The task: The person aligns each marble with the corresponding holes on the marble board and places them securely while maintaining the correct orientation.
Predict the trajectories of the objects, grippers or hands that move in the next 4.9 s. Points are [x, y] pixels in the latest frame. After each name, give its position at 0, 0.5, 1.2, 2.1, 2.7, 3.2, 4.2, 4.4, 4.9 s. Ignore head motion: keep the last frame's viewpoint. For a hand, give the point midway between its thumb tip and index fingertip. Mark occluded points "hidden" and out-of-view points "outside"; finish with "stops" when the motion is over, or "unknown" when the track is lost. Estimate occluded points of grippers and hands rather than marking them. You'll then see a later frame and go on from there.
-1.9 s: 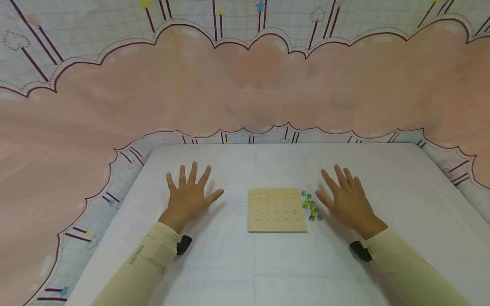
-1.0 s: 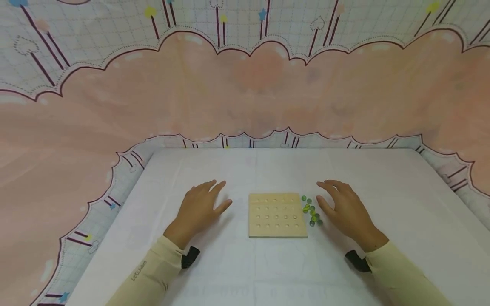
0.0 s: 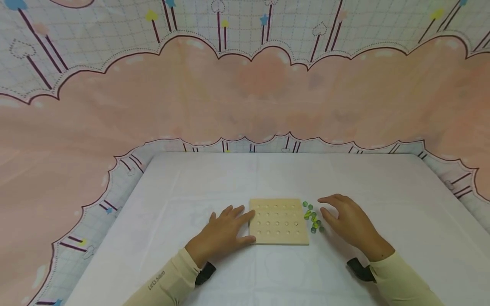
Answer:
green glass marble: [318, 223] [318, 223] [318, 223] [318, 222] [318, 222] [318, 221] [303, 223] [301, 225] [299, 228]
right hand: [314, 206] [314, 209] [315, 216] [313, 224] [313, 225] [312, 222] [299, 225] [297, 227] [295, 230]

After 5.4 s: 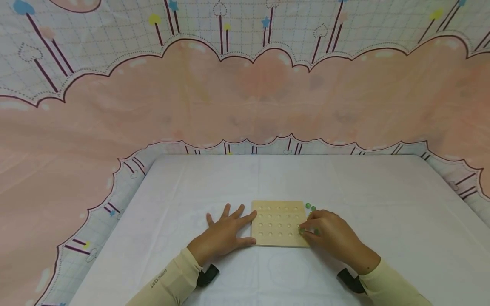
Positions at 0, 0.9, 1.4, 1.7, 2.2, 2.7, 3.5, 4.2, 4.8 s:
green glass marble: [316, 231] [316, 231] [316, 231] [316, 231] [316, 231] [316, 231] [315, 232] [315, 232] [308, 226]
right hand: [297, 233] [295, 236] [295, 237] [297, 234] [303, 229] [309, 229] [310, 235] [309, 235] [304, 227]

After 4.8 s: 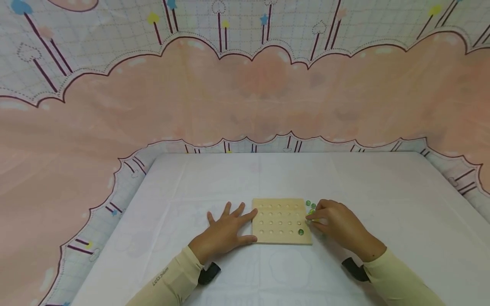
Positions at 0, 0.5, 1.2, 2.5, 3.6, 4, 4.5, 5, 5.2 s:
right hand: [304, 224] [296, 224] [294, 224] [308, 213] [312, 215] [312, 215] [313, 212] stops

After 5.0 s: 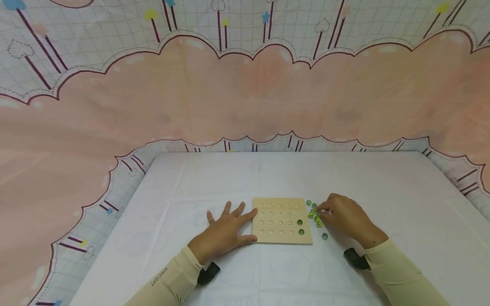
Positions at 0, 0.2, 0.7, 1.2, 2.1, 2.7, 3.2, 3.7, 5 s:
green glass marble: [318, 212] [319, 211] [317, 210] [311, 212] [299, 213] stops
right hand: [313, 214] [313, 213] [312, 213] [305, 213] [294, 214] [293, 214] [297, 211] [307, 206] [310, 209]

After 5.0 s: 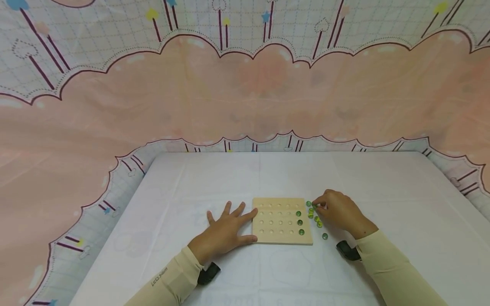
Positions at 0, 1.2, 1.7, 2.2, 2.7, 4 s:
green glass marble: [315, 206] [310, 203] [300, 203] stops
right hand: [310, 208] [304, 205] [295, 206] [292, 206] [292, 207] [300, 201]

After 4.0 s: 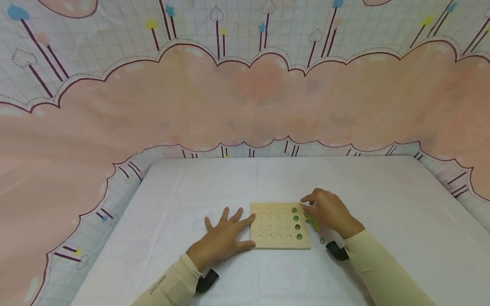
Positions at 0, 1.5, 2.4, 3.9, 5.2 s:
green glass marble: hidden [305, 209] [302, 206] [286, 209] [285, 211]
right hand: [297, 206] [300, 210] [297, 208] [281, 211] [293, 208]

